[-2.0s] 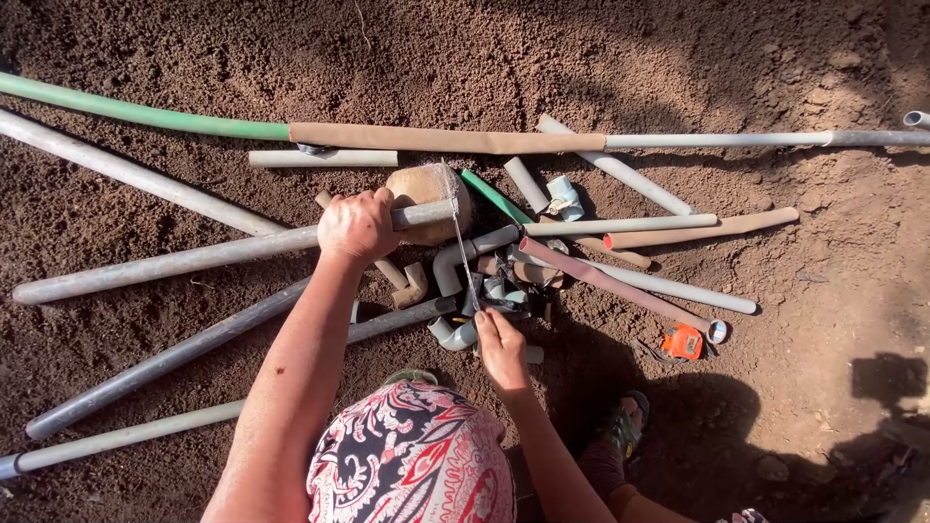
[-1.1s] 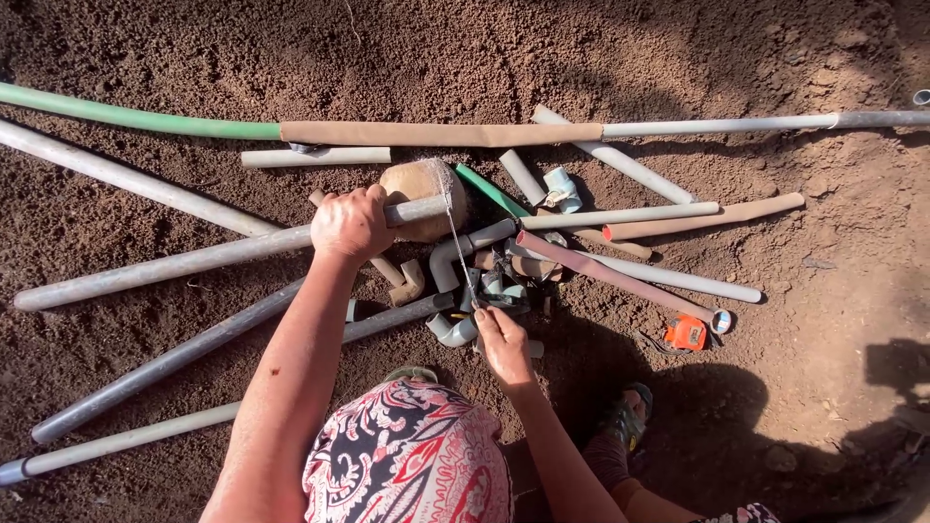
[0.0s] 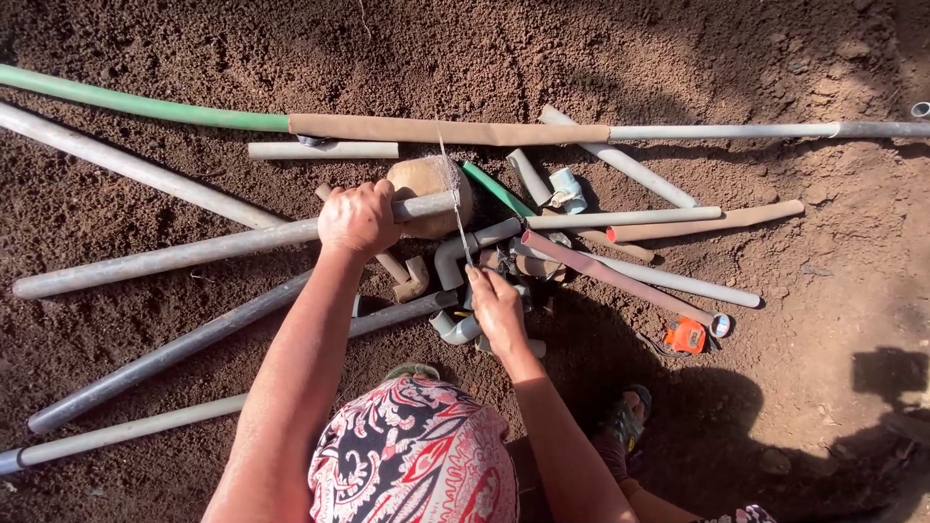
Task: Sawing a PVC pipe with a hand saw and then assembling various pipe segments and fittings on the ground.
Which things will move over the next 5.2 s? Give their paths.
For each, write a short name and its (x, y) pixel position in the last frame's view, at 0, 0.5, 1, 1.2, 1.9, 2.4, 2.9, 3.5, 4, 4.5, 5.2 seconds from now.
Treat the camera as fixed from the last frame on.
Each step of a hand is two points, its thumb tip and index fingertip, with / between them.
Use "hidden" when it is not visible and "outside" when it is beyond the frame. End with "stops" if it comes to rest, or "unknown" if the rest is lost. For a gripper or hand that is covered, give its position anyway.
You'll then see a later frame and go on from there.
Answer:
thin hacksaw blade: (453, 198) (463, 237) (450, 175) (452, 183) (449, 174) (462, 240) (449, 178) (455, 210) (459, 232) (445, 173) (451, 193)
right hand: (471, 272)/(465, 282) (481, 313)/(474, 322) (465, 259)/(460, 280) (466, 266)/(459, 286) (463, 256)/(459, 276) (479, 318)/(475, 322) (464, 262)/(458, 279) (466, 288)/(461, 287) (473, 309)/(471, 308) (457, 255)/(455, 258) (462, 274)/(471, 273)

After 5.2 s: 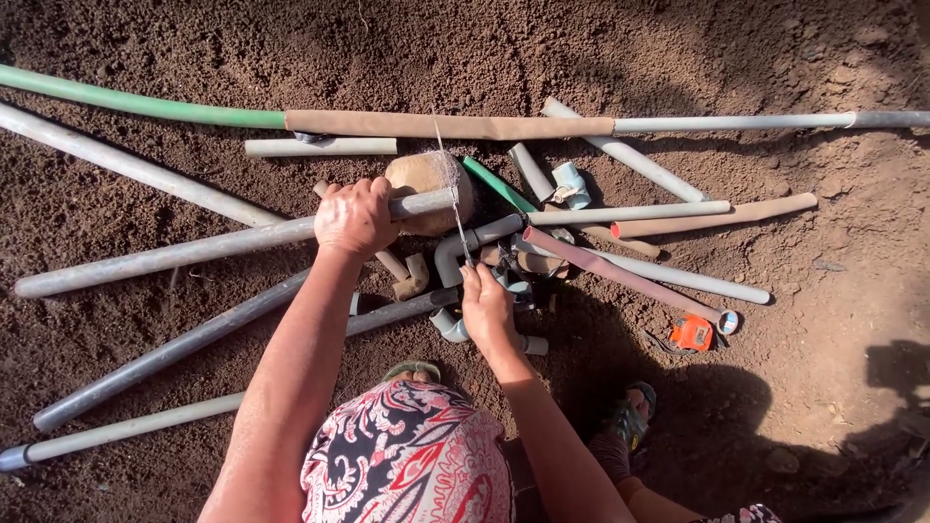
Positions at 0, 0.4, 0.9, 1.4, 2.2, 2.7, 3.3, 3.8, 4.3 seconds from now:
thin hacksaw blade: (450, 187) (459, 235) (442, 167) (458, 240) (460, 244) (443, 192) (443, 175) (458, 245) (442, 176)
right hand: (463, 270)/(473, 269) (468, 324)/(473, 312) (452, 258)/(454, 260) (474, 323)/(472, 317) (473, 327)/(478, 318) (456, 273)/(454, 272) (454, 263)/(454, 267) (469, 329)/(474, 321) (451, 268)/(452, 268)

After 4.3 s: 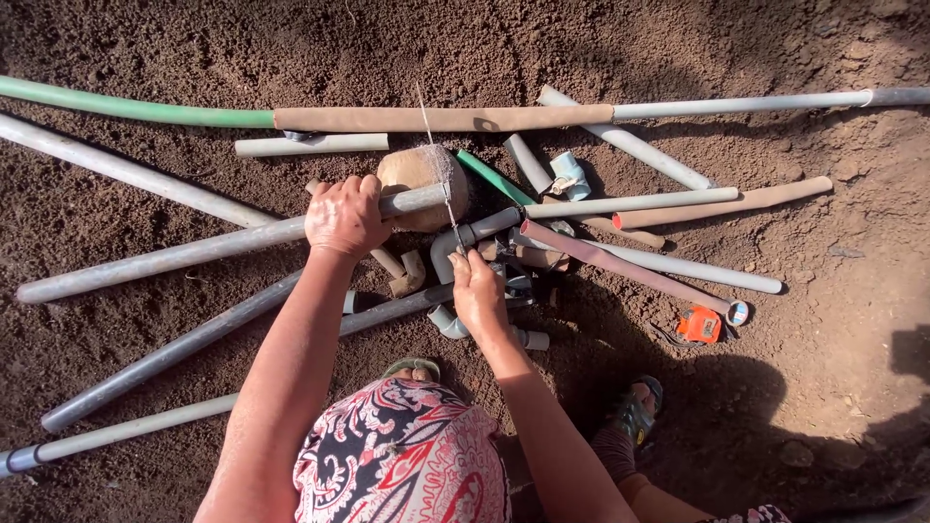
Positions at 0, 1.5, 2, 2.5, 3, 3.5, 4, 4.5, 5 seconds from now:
thin hacksaw blade: (439, 167) (440, 167) (440, 167) (458, 234) (443, 179) (437, 159) (458, 237) (440, 169) (454, 216)
right hand: (450, 260)/(452, 260) (448, 259)/(451, 258) (451, 256)/(454, 258) (474, 319)/(476, 311) (456, 270)/(456, 266) (444, 249)/(450, 246) (473, 320)/(481, 304) (459, 257)/(465, 246) (478, 300)/(486, 284)

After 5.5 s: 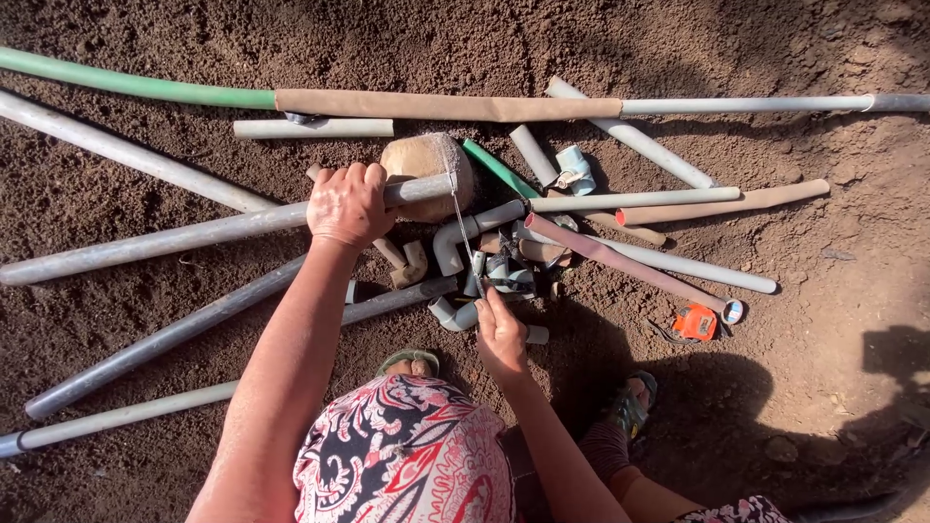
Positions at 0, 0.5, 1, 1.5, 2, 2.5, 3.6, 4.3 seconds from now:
thin hacksaw blade: (461, 219) (447, 166) (449, 170) (457, 211) (458, 214) (445, 159) (450, 183) (448, 174)
right hand: (479, 308)/(490, 288) (464, 260)/(470, 247) (464, 262)/(474, 251) (477, 299)/(481, 283) (477, 300)/(482, 285) (461, 256)/(466, 243) (463, 267)/(472, 258) (462, 262)/(467, 251)

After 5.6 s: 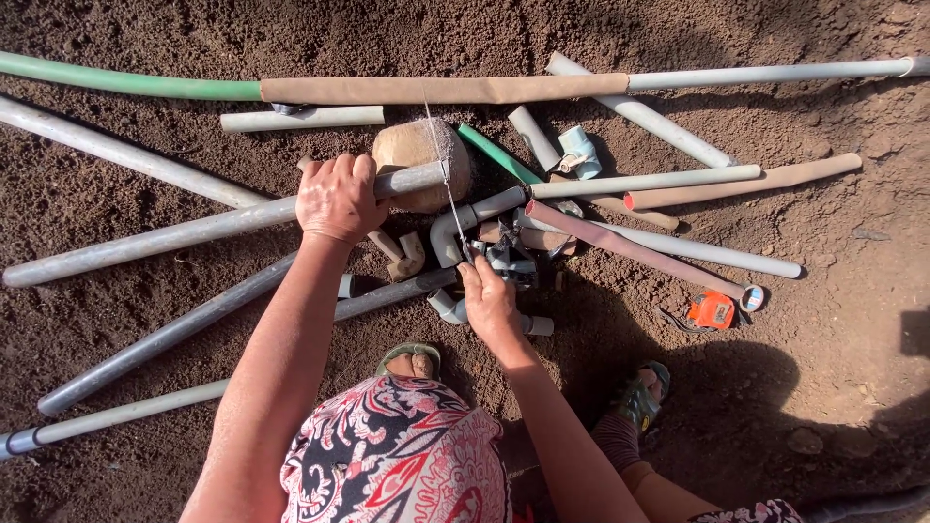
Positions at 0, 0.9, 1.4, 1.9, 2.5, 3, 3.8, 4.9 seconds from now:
thin hacksaw blade: (446, 180) (436, 144) (446, 173) (456, 211) (437, 147) (445, 193) (435, 141) (450, 162)
right hand: (465, 270)/(470, 257) (449, 241)/(452, 236) (467, 256)/(471, 249) (476, 301)/(479, 288) (449, 245)/(454, 234) (463, 281)/(466, 269) (450, 233)/(455, 229) (458, 250)/(469, 241)

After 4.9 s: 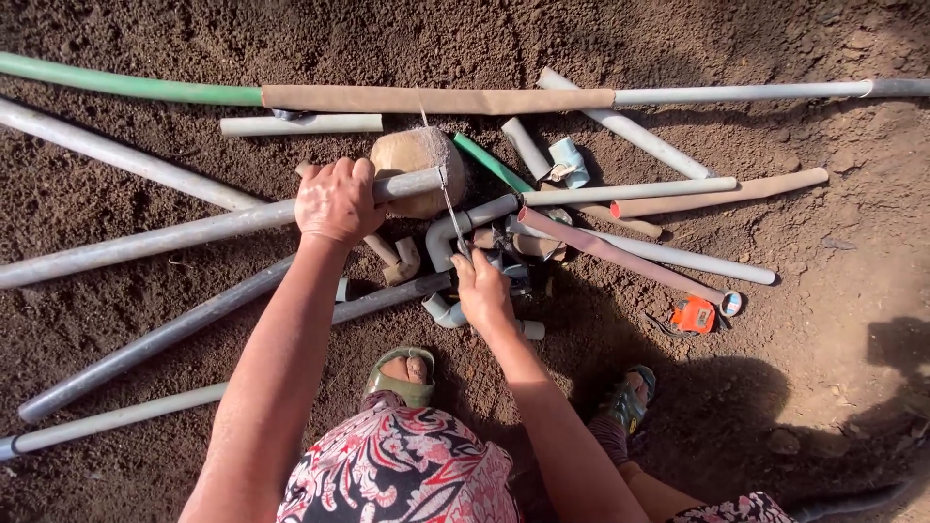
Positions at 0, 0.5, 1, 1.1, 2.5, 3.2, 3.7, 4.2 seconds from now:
thin hacksaw blade: (440, 174) (452, 214) (445, 195) (451, 198) (446, 184) (438, 151) (443, 184) (448, 203)
right hand: (448, 260)/(458, 251) (471, 295)/(473, 283) (464, 286)/(464, 279) (464, 286)/(468, 279) (458, 257)/(469, 246) (453, 244)/(459, 233) (457, 266)/(464, 254) (468, 288)/(472, 273)

